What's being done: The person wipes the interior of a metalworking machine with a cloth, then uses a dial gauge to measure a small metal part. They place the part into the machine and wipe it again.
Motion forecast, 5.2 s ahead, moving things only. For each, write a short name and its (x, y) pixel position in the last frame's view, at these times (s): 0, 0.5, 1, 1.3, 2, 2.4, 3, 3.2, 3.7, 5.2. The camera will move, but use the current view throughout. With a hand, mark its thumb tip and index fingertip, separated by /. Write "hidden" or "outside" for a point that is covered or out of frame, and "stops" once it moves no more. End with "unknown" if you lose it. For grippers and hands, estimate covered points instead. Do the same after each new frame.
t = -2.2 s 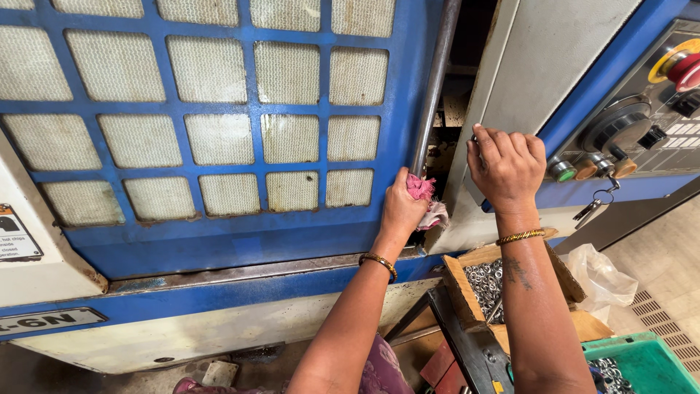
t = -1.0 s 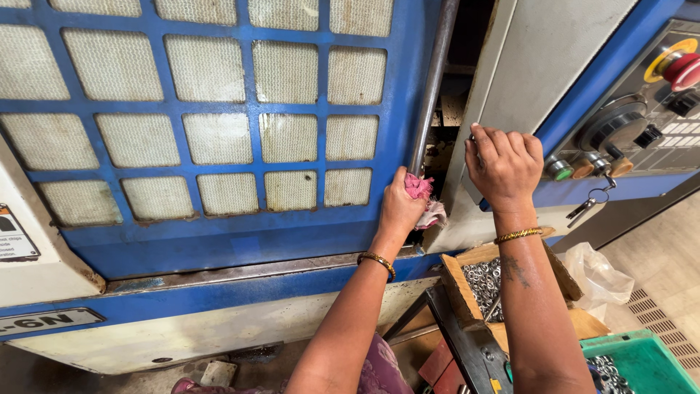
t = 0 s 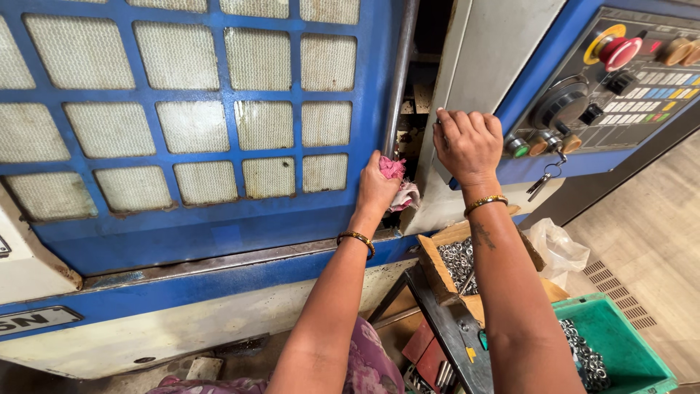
blue sliding machine door with grid window: (227, 104) (227, 105) (174, 115) (108, 139) (65, 161) (77, 156) (58, 146) (58, 140) stops
pink and white cloth: (397, 181) (397, 180) (357, 190) (265, 198) (131, 203) (134, 201) (128, 211) stops
small metal ring: hidden hidden hidden hidden hidden hidden hidden hidden (180, 158) (195, 170)
left hand: (397, 172)/(384, 155) (395, 173)/(383, 156) (357, 174)/(345, 163) (264, 175)/(243, 171) (126, 187)/(113, 192) (128, 183)/(114, 188) (125, 193)/(104, 193) stops
right hand: (438, 122)/(440, 110) (439, 125)/(440, 113) (439, 124)/(440, 113) (431, 125)/(434, 116) (431, 133)/(428, 127) (294, 178)/(289, 167) (192, 168)/(187, 166) (186, 162)/(181, 159) (183, 157)/(184, 157) (197, 168)/(194, 162)

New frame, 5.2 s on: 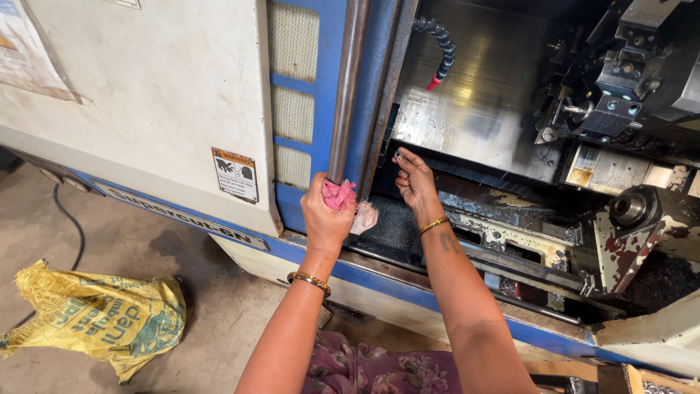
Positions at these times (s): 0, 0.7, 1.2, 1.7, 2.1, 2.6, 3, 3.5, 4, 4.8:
right hand: (400, 158)/(400, 150) (392, 140)/(394, 136) (393, 140)/(393, 137) (390, 144)/(392, 137) (390, 143)/(393, 136) (389, 148)/(391, 137) (388, 161)/(391, 141) (389, 163)/(390, 141) (388, 165)/(391, 142) (381, 169)/(391, 139)

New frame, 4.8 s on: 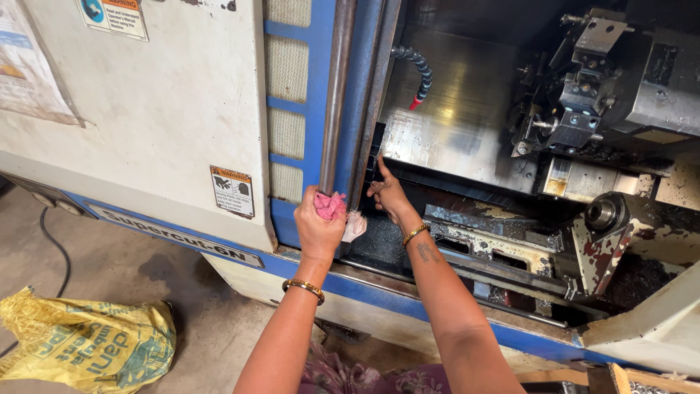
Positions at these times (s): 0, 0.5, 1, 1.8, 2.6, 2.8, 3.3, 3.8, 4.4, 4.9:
blue sliding machine door with grid window: (315, 124) (319, 123) (312, 123) (336, 122) (379, 142) (400, 144) (443, 163) (448, 176) stops
pink and white cloth: (338, 212) (339, 210) (340, 209) (364, 212) (496, 269) (530, 282) (623, 314) (520, 329) (362, 388) (333, 392)
small metal ring: hidden hidden (466, 247) hidden hidden hidden (599, 390) (498, 382) (372, 371) (345, 381)
left hand: (340, 196)/(326, 190) (342, 193)/(326, 187) (346, 193)/(332, 192) (372, 196)/(358, 200) (508, 257)/(490, 250) (544, 273)/(527, 251) (638, 309)/(617, 272) (523, 310)/(515, 288) (367, 366)/(364, 342) (334, 371)/(328, 348)
right hand: (372, 182)/(381, 155) (370, 187)/(382, 159) (463, 252)/(459, 239) outside outside outside (602, 391)/(599, 376) (553, 348)/(561, 341) (377, 382)/(367, 362) (344, 389)/(338, 363)

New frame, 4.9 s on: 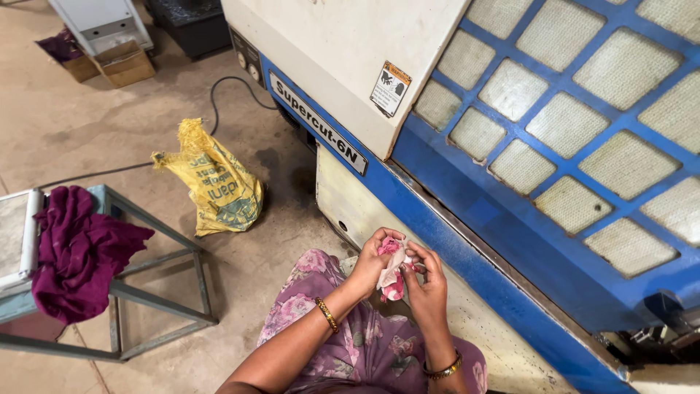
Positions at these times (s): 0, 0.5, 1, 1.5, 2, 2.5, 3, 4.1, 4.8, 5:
pink and white cloth: (392, 266) (386, 266) (380, 278) (382, 279) (387, 267) (386, 274) (352, 267) (269, 257) (281, 278) (280, 278)
small metal ring: (407, 259) (407, 253) (417, 252) (409, 257) (388, 241) (372, 252) (344, 252) (247, 252) hidden hidden
left hand: (396, 257)/(400, 237) (392, 243)/(399, 235) (385, 259)/(394, 262) (395, 260)/(405, 251) (387, 241)/(389, 240) (389, 257)/(388, 252) (349, 255)/(345, 243) (245, 250)/(245, 248) (67, 275)/(71, 275) (57, 276)/(57, 277)
right hand: (403, 265)/(409, 243) (401, 261)/(405, 247) (416, 259)/(422, 247) (407, 265)/(413, 252) (403, 270)/(399, 264) (403, 255)/(393, 246) (357, 248)/(351, 242) (272, 234)/(266, 240) (283, 261)/(277, 262) (282, 262)/(275, 261)

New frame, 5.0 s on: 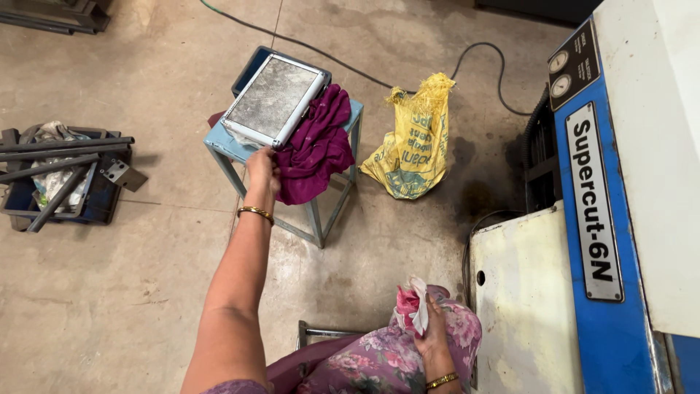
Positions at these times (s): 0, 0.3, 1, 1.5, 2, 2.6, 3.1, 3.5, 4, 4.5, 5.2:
pink and white cloth: (411, 305) (412, 303) (417, 308) (413, 305) (410, 307) (405, 309) (433, 331) outside outside outside outside
silver case with hinged lid: (275, 100) (265, 78) (264, 79) (265, 86) (258, 79) (252, 80) (273, 95) hidden hidden hidden hidden
dial gauge: hidden (285, 89) (287, 92) (288, 93) (286, 82) (323, 77) (365, 125) (516, 311) outside outside outside
left hand: (268, 146)/(268, 148) (255, 131)/(249, 122) (271, 103)/(274, 97) (288, 109)/(273, 97) (291, 105)/(266, 85) (313, 95)/(301, 86) (351, 140)/(347, 135) (481, 315)/(485, 298) outside outside outside
right hand: (426, 294)/(418, 285) (427, 291)/(418, 284) (430, 295)/(421, 287) (425, 291)/(416, 285) (424, 292)/(416, 292) (420, 294)/(410, 290) (449, 313)/(435, 307) outside outside outside outside

